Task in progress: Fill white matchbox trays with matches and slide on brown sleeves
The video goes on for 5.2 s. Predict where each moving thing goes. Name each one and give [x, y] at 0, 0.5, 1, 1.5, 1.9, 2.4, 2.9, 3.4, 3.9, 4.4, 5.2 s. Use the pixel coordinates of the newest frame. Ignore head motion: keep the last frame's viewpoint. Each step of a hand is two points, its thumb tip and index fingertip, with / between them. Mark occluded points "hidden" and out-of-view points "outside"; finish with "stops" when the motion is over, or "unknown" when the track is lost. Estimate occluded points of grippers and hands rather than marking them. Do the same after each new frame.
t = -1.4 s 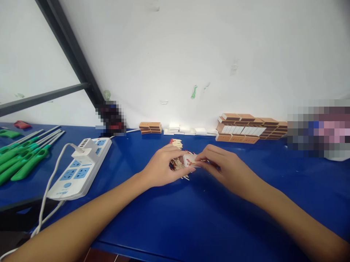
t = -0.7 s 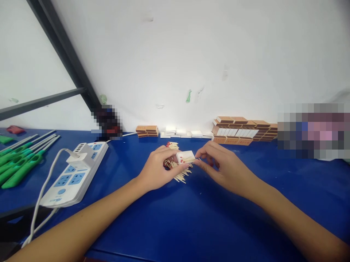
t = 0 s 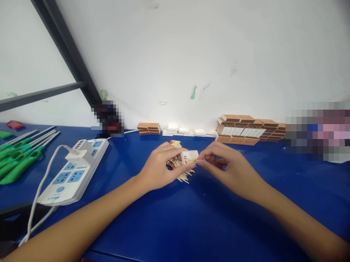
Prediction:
white matchbox tray: [190, 156] [181, 146] [181, 145] [181, 146] [182, 148] [182, 151] [186, 158] [192, 164] [187, 151] [190, 156] [190, 158]
small bunch of red-tipped matches: hidden hidden [195, 157] [191, 157] [194, 157] [196, 158] [200, 155] [195, 165] hidden hidden hidden
left hand: [194, 168]/[193, 154] [186, 155]/[182, 143] [186, 155]/[181, 143] [186, 154]/[181, 142] [187, 156]/[182, 144] [187, 159]/[183, 146] [191, 166]/[186, 156] [196, 171]/[195, 160] [192, 158]/[188, 152] [194, 164]/[191, 156] [194, 166]/[194, 157]
right hand: [200, 161]/[199, 163] [206, 151]/[208, 150] [198, 156]/[203, 161] [193, 158]/[198, 162] [197, 159]/[201, 162] [201, 158]/[205, 162] [205, 155]/[208, 157] [199, 162]/[198, 161] [197, 161]/[193, 141] [202, 156]/[199, 158] [200, 158]/[195, 157]

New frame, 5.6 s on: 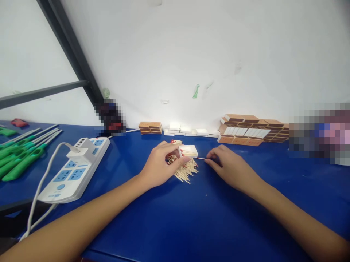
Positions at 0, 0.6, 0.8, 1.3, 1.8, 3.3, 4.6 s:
white matchbox tray: [188, 151] [186, 150] [182, 146] [185, 151] [187, 154] [192, 162] [194, 163]
left hand: [190, 159]/[187, 152] [190, 158]/[186, 154] [186, 152]/[182, 151] [190, 158]/[186, 145] [191, 162]/[188, 151] [196, 171]/[196, 161] [198, 171]/[197, 164]
right hand: [206, 159]/[208, 160] [204, 154]/[203, 156] [193, 158]/[199, 164] [193, 162]/[200, 167] [199, 162]/[204, 168] stops

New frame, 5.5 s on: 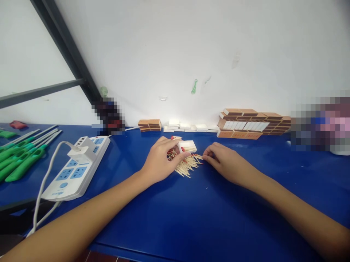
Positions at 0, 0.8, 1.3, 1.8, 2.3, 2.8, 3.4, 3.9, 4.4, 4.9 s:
white matchbox tray: [188, 147] [190, 150] [189, 151] [195, 156] [193, 153] [194, 154] [189, 147] [192, 153] [191, 148] [190, 148]
small bunch of red-tipped matches: [199, 156] [201, 158] [202, 149] [197, 155] hidden hidden hidden hidden hidden hidden
left hand: [191, 153]/[187, 145] [193, 158]/[189, 148] [194, 159]/[188, 153] [198, 163]/[198, 154] [197, 159]/[196, 153] [197, 161]/[197, 152] [193, 153]/[189, 150] [196, 160]/[195, 151] [193, 154]/[191, 147] [192, 153]/[190, 144]
right hand: [203, 156]/[205, 159] [202, 158]/[207, 164] [207, 150]/[210, 153] [203, 153]/[201, 155] [201, 151]/[200, 154] [200, 150]/[200, 154] [200, 160]/[204, 162] [206, 144]/[201, 142] [207, 144]/[205, 145] [204, 154]/[206, 156]

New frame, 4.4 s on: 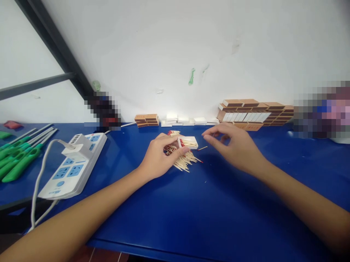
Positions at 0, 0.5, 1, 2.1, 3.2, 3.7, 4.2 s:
left hand: [190, 149]/[188, 142] [189, 148]/[187, 138] [189, 149]/[186, 140] [193, 153]/[192, 144] [192, 153]/[190, 146] [192, 154]/[191, 146] [185, 144]/[184, 134]
right hand: [204, 138]/[202, 139] [201, 148]/[204, 150] [196, 146]/[195, 146] [200, 147]/[199, 149] unknown

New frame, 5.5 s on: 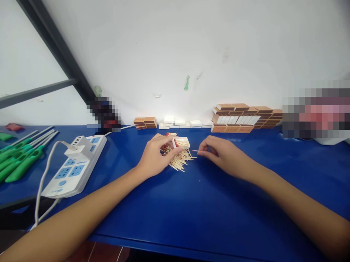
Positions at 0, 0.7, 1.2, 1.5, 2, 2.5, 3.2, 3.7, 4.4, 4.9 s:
white matchbox tray: [181, 143] [190, 154] [189, 152] [187, 149] [186, 148] [190, 153] [189, 151] [192, 156] stops
red-tipped wooden match: hidden hidden [209, 169] [209, 169] [207, 169] [192, 151] hidden hidden hidden hidden
left hand: [183, 148]/[180, 139] [192, 161]/[194, 151] [192, 156]/[192, 154] [189, 152]/[187, 153] [188, 151]/[184, 154] [192, 159]/[192, 151] [192, 157]/[194, 150] [193, 164]/[196, 155] [193, 163]/[195, 153] [193, 163]/[195, 152]
right hand: [198, 152]/[201, 154] [195, 155]/[192, 150] [195, 152]/[191, 150] [200, 146]/[197, 145] [206, 172]/[210, 169] [196, 153]/[199, 156] [196, 154]/[194, 156] [194, 154]/[195, 158] stops

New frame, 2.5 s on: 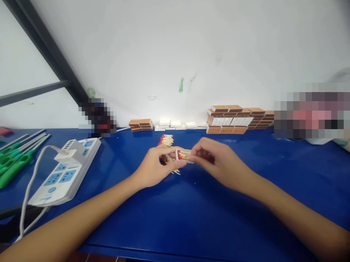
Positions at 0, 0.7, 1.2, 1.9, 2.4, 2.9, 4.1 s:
white matchbox tray: [185, 156] [184, 154] [186, 159] [186, 158] [185, 158] [187, 160] [175, 143]
left hand: [187, 162]/[187, 154] [186, 160]/[188, 153] [188, 167]/[190, 157] [188, 166]/[190, 155] [188, 166]/[190, 154] [188, 168]/[191, 154] [178, 148]/[176, 139]
right hand: [191, 156]/[194, 159] [190, 157]/[189, 158] [189, 157]/[190, 161] [191, 159]/[191, 162] [190, 157]/[192, 162] [190, 154]/[193, 155] [187, 163]/[189, 162]

